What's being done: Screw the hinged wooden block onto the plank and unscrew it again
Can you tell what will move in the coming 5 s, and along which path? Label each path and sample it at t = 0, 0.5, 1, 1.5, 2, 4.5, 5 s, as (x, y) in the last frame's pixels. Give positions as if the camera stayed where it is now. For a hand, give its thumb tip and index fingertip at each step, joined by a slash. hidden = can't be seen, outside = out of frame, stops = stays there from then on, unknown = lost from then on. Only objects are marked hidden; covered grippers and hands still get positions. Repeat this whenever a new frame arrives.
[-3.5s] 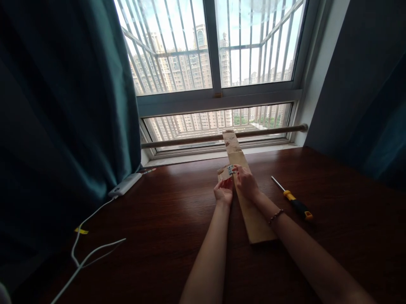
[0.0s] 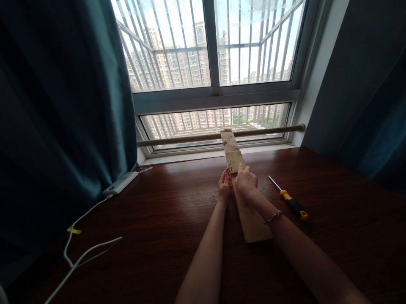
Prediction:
long wooden plank: (243, 184) (243, 184) (243, 184) (243, 184) (243, 184) (241, 182) (286, 174)
small hinged wooden block: (236, 165) (236, 167) (238, 167) (238, 167) (238, 167) (238, 167) (278, 157)
left hand: (229, 173)/(229, 168) (229, 174)/(229, 168) (230, 175)/(230, 173) (229, 175)/(231, 176) (233, 177)/(234, 176) (234, 181)/(234, 175) (275, 175)/(273, 167)
right hand: (239, 174)/(241, 165) (244, 171)/(241, 164) (276, 182)/(278, 172) (285, 197)/(292, 186) (287, 196)/(292, 188) (265, 224)/(261, 214) (327, 229)/(317, 217)

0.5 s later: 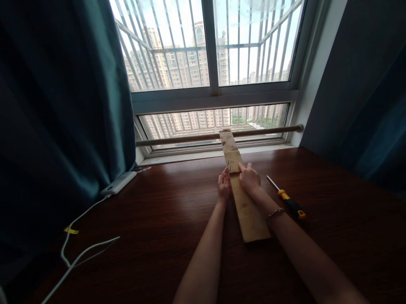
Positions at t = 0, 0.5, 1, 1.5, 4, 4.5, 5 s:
long wooden plank: (240, 184) (240, 184) (240, 184) (240, 184) (240, 182) (281, 174) (307, 168)
small hinged wooden block: (235, 166) (236, 166) (236, 166) (236, 166) (236, 167) (274, 157) (300, 155)
left hand: (227, 173)/(227, 168) (228, 175)/(228, 173) (227, 175)/(230, 175) (232, 177)/(233, 176) (233, 181)/(233, 175) (272, 175)/(270, 167) (302, 170)/(300, 166)
right hand: (243, 171)/(240, 164) (274, 181)/(276, 172) (283, 197)/(290, 186) (285, 196)/(290, 188) (263, 224)/(259, 214) (323, 228)/(314, 217) (348, 210)/(339, 203)

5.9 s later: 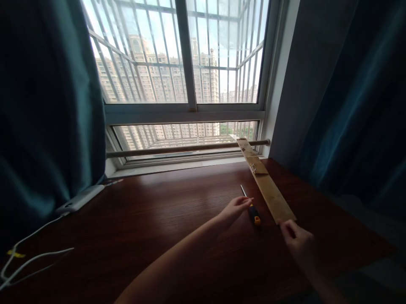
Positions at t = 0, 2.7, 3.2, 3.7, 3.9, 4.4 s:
left hand: (253, 200)/(254, 198) outside (193, 222)/(204, 228) (181, 208)/(193, 204) (184, 210)/(190, 198) (196, 214)/(199, 209)

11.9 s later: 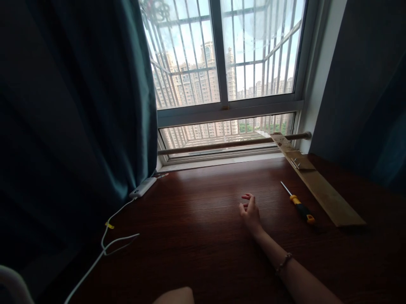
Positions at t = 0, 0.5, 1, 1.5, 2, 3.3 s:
right hand: (242, 204)/(245, 195) (242, 204)/(245, 195) (242, 204)/(244, 195) (242, 203)/(241, 196) (348, 188)/(345, 186) (343, 195)/(340, 204)

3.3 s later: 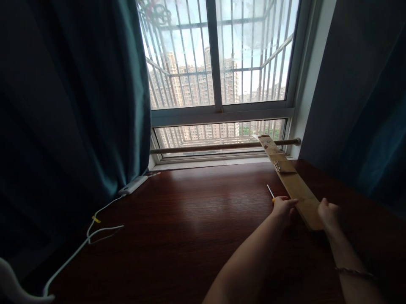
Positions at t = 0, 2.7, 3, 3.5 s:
long wooden plank: (291, 180) (228, 192) stops
small hinged wooden block: (285, 167) (226, 178) (227, 178) (217, 171)
yellow and black screwdriver: (274, 202) (274, 202) (259, 202) (259, 195)
left hand: (300, 201)/(290, 197) (222, 202)/(214, 190) (227, 186)/(224, 175) (217, 177)/(216, 174)

